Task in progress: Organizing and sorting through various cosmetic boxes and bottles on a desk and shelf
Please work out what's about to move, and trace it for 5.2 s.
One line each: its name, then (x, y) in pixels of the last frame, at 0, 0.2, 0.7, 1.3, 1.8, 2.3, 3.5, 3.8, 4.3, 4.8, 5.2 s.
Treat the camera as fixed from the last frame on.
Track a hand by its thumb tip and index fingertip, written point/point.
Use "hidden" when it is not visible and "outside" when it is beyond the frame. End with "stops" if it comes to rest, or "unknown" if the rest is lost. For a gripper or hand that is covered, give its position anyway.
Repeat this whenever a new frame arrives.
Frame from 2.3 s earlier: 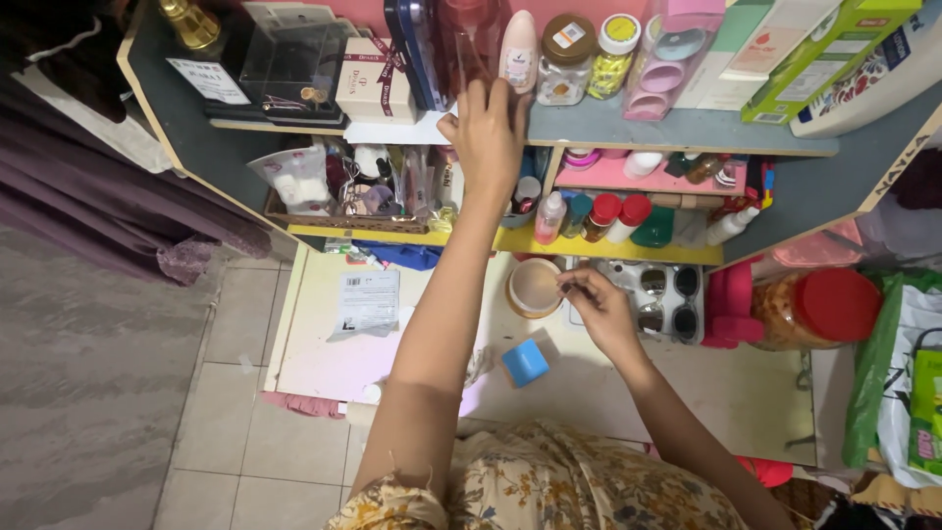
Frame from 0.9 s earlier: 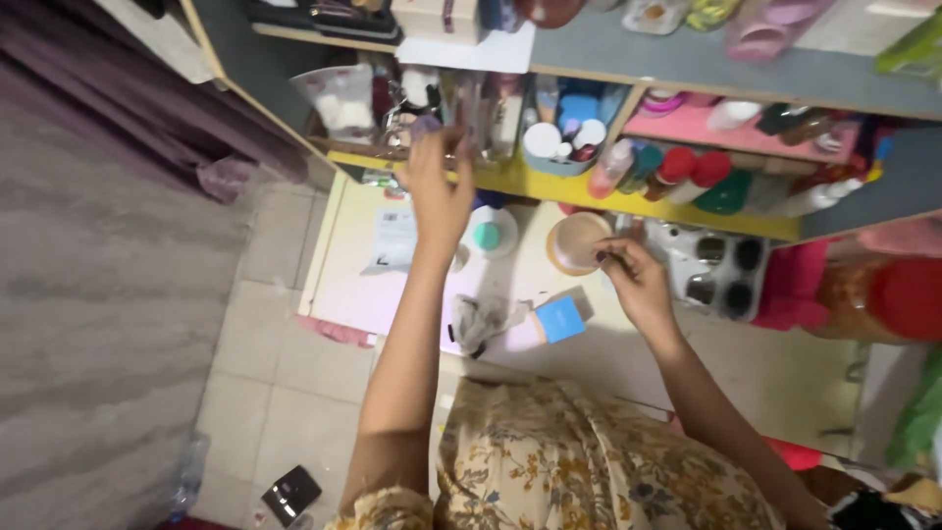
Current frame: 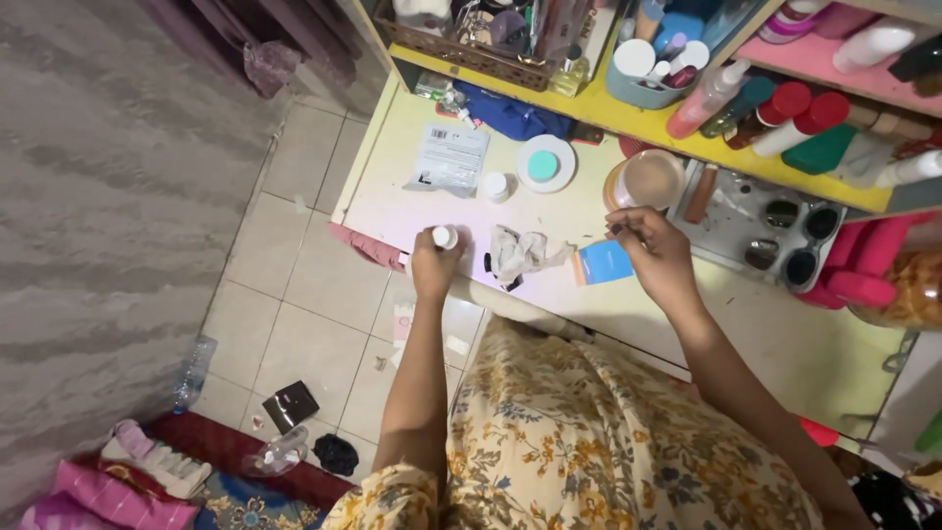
magenta bottle with white cap: (446, 238) (459, 211) (625, 198) outside outside stops
white pill bottle: (496, 187) (496, 187) (496, 187) (496, 187) (496, 187) (497, 184) outside outside outside stops
crumpled white wipe: (523, 253) (523, 253) (523, 253) (523, 253) (523, 253) (523, 253) (523, 253) (523, 253) (523, 253) (554, 240) (582, 222)
left hand: (463, 243)/(440, 229) (478, 216)/(451, 194) (626, 229)/(624, 176) (596, 137)/(595, 141) (504, 150)/(509, 148) (494, 182)/(478, 160) outside outside (609, 76)/(603, 43) (537, 252)/(537, 227) (557, 188)/(558, 151)
right hand: (617, 230)/(609, 214) (630, 229)/(621, 215) (628, 219)/(654, 186) outside outside (783, 62)/(777, 43) (771, 168)/(769, 152) (770, 170)/(765, 154) (728, 205)/(733, 186) (616, 288)/(608, 229) (612, 291)/(617, 225)

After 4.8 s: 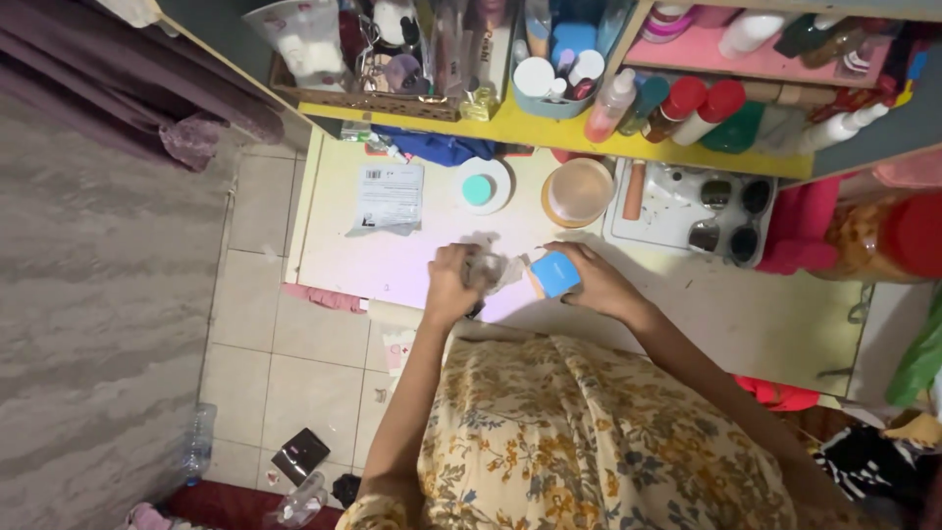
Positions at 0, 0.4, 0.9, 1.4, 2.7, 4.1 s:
small jar with teal lid: (477, 190) (477, 189) (545, 99) outside hidden hidden
blue cosmetic box: (555, 274) (552, 273) (555, 268) (555, 268) (545, 283) (513, 265)
left hand: (484, 278)/(478, 253) (492, 209)/(484, 174) (566, 115)/(535, 70) outside (522, 298)/(519, 262) (482, 270)/(468, 222)
right hand: (564, 302)/(544, 245) (558, 309)/(550, 242) (587, 248)/(597, 220) (593, 247)/(590, 228) (546, 304)/(545, 250) (512, 287)/(522, 262)

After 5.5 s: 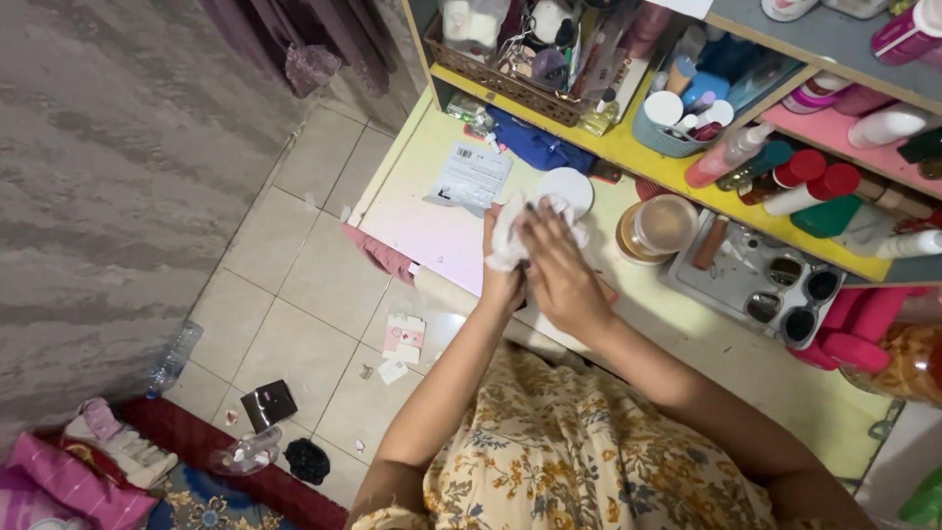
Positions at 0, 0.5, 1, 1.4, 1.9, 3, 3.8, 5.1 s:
blue cosmetic box: hidden (539, 251) (543, 239) (530, 223) (548, 218) (562, 225) outside outside
crumpled white wipe: (517, 233) (535, 205) (564, 180) (558, 207) (555, 261) (627, 284) (636, 287) (636, 287)
left hand: (498, 210)/(511, 206) (508, 205)/(508, 205) (520, 201)/(542, 194) (521, 208)/(509, 195) (549, 218)/(541, 188) (535, 206)/(542, 194) outside outside
right hand: (528, 260)/(516, 226) (553, 238)/(536, 211) (569, 213)/(556, 205) (569, 238)/(569, 202) (578, 209)/(564, 211) (631, 309)/(636, 283) outside outside

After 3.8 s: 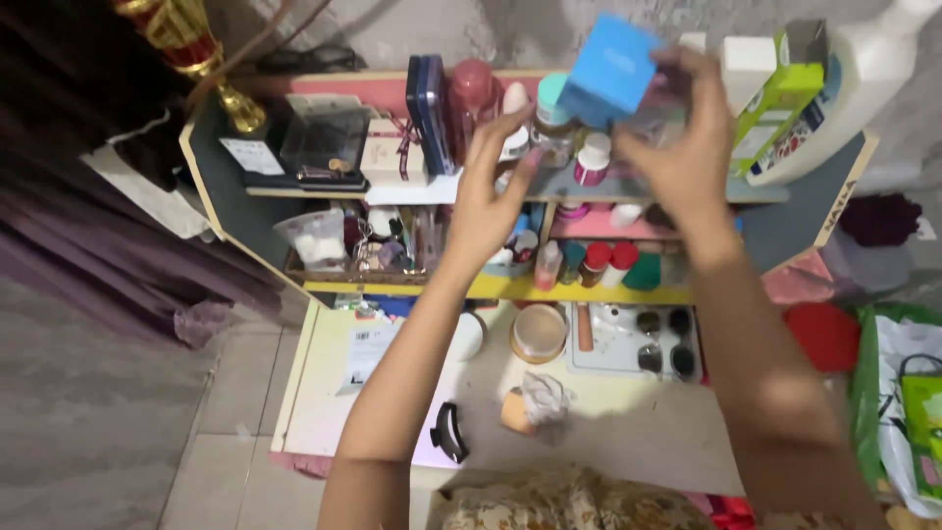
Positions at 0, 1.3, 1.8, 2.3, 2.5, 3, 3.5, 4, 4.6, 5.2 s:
blue cosmetic box: (608, 71) (605, 29) (607, 28) hidden hidden hidden hidden hidden hidden hidden
orange cosmetic box with pink edge: (517, 411) (517, 411) (517, 411) (517, 411) (512, 412) (520, 409) (504, 389) (525, 398) (534, 361) (496, 371)
crumpled white wipe: (545, 400) (545, 400) (545, 400) (545, 400) (533, 403) (537, 424) (509, 397) (522, 357) (560, 371) (508, 393)
left hand: (534, 154)/(531, 109) (581, 80)/(592, 10) (544, 184)/(538, 143) (468, 425)/(456, 396) (515, 443)/(487, 399) (528, 438)/(508, 391) (533, 430)/(500, 366) (530, 426)/(509, 370) (534, 406)/(510, 345) (464, 360)/(503, 348)
right hand: (621, 123)/(659, 56) (626, 50)/(630, 21) (679, 110)/(675, 99) (576, 410)/(568, 386) (535, 434)/(525, 391) (541, 420)/(538, 407) (528, 421)/(502, 396) (536, 369)/(523, 333) (555, 344)/(548, 334) (506, 412)/(481, 385)

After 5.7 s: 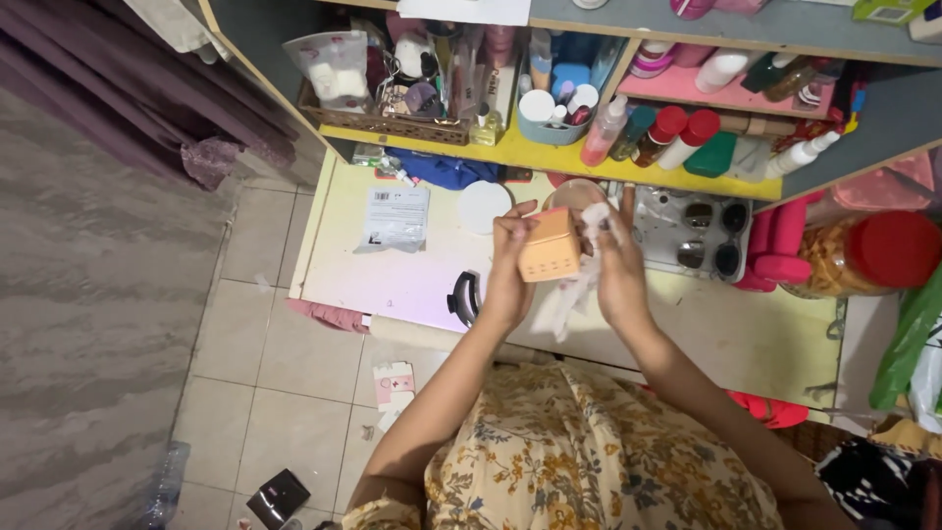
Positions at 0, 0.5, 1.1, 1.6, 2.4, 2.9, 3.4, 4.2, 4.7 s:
orange cosmetic box with pink edge: (549, 246) (547, 266) (545, 266) (572, 243) (565, 249) (550, 221) (551, 260) (553, 223) (644, 167)
crumpled white wipe: (580, 275) (569, 258) (570, 271) (593, 299) (596, 253) (572, 256) (560, 263) (590, 268) (660, 229)
left hand: (520, 225)/(525, 233) (535, 216)/(561, 231) (525, 212)/(553, 232) (587, 297)/(554, 207) (570, 279)/(551, 218) (524, 212)/(541, 194) (536, 242)/(544, 222) (531, 209)/(535, 197) (632, 202)/(608, 136)
right hand: (602, 233)/(597, 188) (552, 289)/(561, 216) (567, 225)/(547, 211) (592, 218)/(563, 232) (585, 221)/(590, 169) (556, 268)/(551, 220) (557, 238)/(534, 200) (594, 236)/(583, 213) (665, 180)/(688, 139)

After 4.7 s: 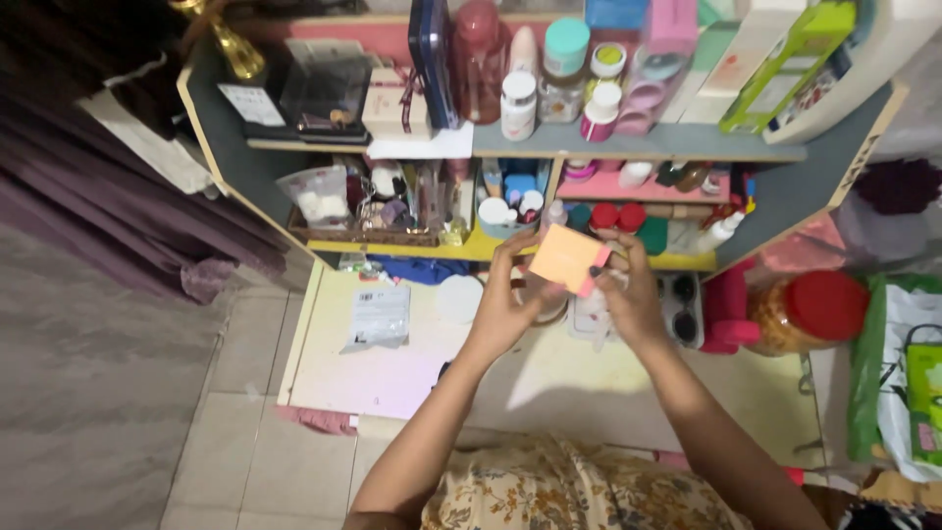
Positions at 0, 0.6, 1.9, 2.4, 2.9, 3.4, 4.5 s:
blue cosmetic box: (615, 15) (615, 15) outside outside outside outside outside
orange cosmetic box with pink edge: (570, 259) outside outside outside outside outside outside
crumpled white wipe: (596, 308) (667, 159) (645, 55) outside (727, 61) outside outside
left hand: (565, 289)/(538, 237) (564, 41)/outside outside outside outside outside (606, 43)/(581, 4)
right hand: (593, 267)/(608, 231) (661, 116)/(663, 62) (627, 10)/outside (613, 37)/outside (605, 41)/outside (617, 5)/outside outside

